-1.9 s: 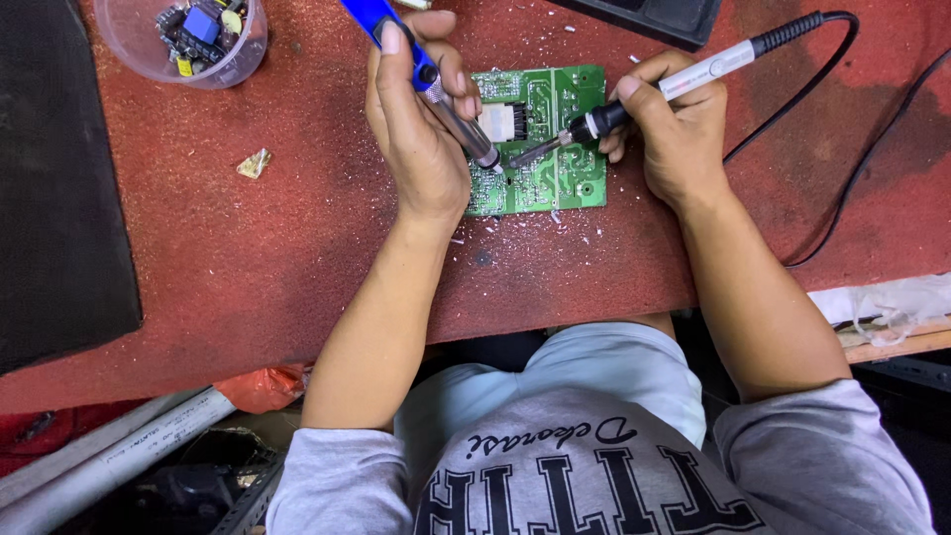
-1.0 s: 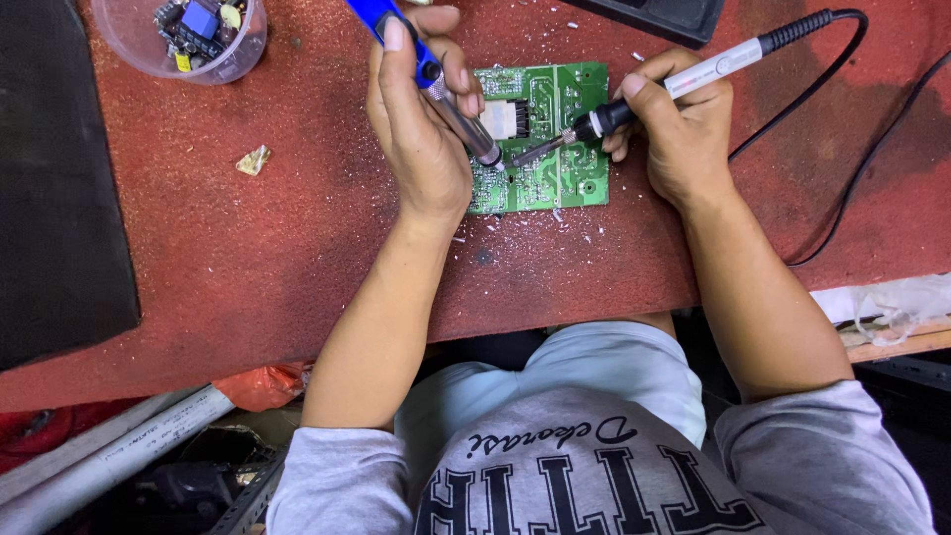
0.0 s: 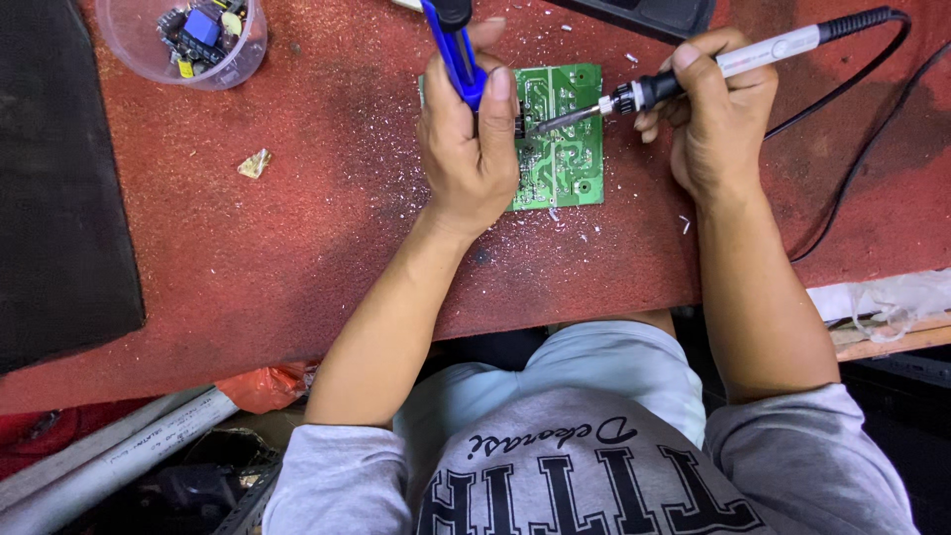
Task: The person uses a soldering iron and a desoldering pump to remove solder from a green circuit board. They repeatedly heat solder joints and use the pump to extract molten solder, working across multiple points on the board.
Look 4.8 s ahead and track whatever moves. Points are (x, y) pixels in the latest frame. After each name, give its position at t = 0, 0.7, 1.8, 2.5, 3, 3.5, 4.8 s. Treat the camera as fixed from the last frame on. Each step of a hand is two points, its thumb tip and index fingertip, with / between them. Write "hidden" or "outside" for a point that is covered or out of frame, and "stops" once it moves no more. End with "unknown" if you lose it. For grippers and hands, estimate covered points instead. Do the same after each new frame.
blue and silver desoldering pump: (471, 86) (321, 98) (302, 80) (319, 79) (345, 81) (351, 83) (354, 83)
white and black soldering iron: (701, 71) (672, 85) (702, 66) (640, 110) (642, 111) (629, 117) (623, 120)
left hand: (495, 78)/(495, 36) (208, 31)/(338, 92) (220, 44)/(277, 48) (248, 38)/(307, 56) (275, 30)/(334, 54) (285, 32)/(336, 35) (295, 35)/(333, 47)
right hand: (676, 50)/(681, 66) (640, 69)/(649, 85) (697, 36)/(690, 57) (599, 104)/(618, 102) (599, 102)/(616, 106) (587, 113)/(599, 110) (580, 119)/(591, 113)

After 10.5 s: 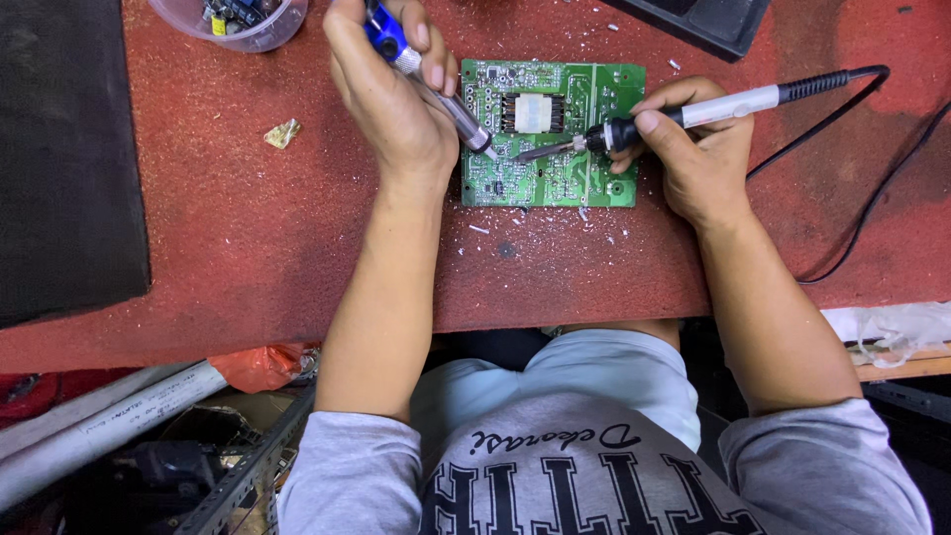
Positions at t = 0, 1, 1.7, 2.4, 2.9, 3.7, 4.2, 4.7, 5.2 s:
blue and silver desoldering pump: (404, 56) (396, 48) (408, 46) (399, 42) (420, 46) (447, 35) (456, 38) (465, 38) (478, 40)
white and black soldering iron: (681, 116) (746, 62) (730, 54) (736, 59) (785, 79) (749, 102) (743, 105) (743, 107) (747, 120)
left hand: (351, 3)/(402, 36) outside outside outside (365, 10)/outside outside outside outside outside
right hand: (638, 115)/(644, 111) (758, 37)/(726, 48) (748, 31)/(709, 43) (753, 31)/(713, 47) (762, 55)/(758, 69) (725, 82)/(728, 90) (712, 86)/(717, 94) (710, 89)/(719, 96) (706, 101)/(723, 104)

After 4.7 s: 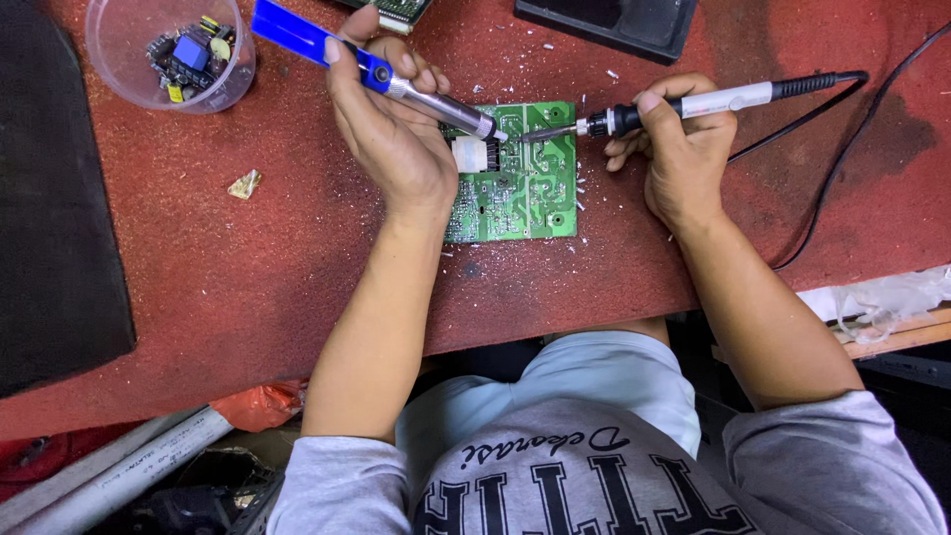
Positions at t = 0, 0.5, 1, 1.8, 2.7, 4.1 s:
blue and silver desoldering pump: (389, 82) (399, 84) (405, 84) (408, 84) (450, 70) (362, 92)
white and black soldering iron: (676, 108) (680, 121) (681, 126) (680, 127) (736, 111) (686, 118)
left hand: (332, 52)/(375, 19) (347, 55)/(387, 24) (355, 58)/(396, 23) (359, 55)/(400, 28) (479, 64)/(471, 23) (311, 45)/(319, 45)
right hand: (642, 96)/(652, 100) (639, 107)/(656, 108) (638, 114)/(651, 116) (636, 114)/(649, 116) (707, 87)/(716, 95) (647, 106)/(661, 107)

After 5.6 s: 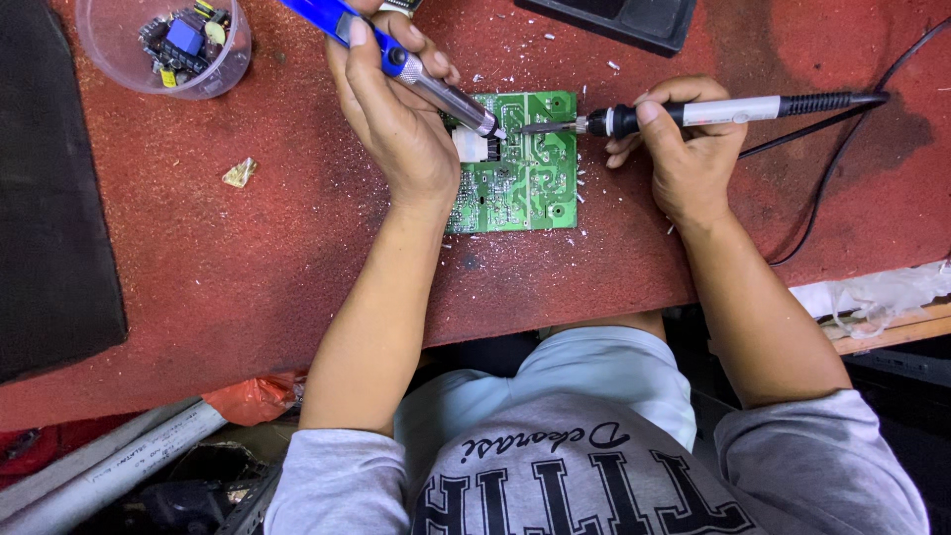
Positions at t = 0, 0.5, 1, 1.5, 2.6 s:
blue and silver desoldering pump: (403, 64) (404, 64) (412, 65) (429, 67) (370, 80)
white and black soldering iron: (682, 114) (682, 115) (682, 114) (694, 111) (704, 107)
left hand: (355, 35)/(374, 11) (358, 34)/(379, 11) (365, 42)/(387, 15) (393, 47)/(408, 12) (270, 10)/(378, 25)
right hand: (640, 104)/(652, 103) (641, 104)/(653, 103) (640, 103)/(656, 104) (653, 98)/(668, 98) (666, 93)/(676, 95)

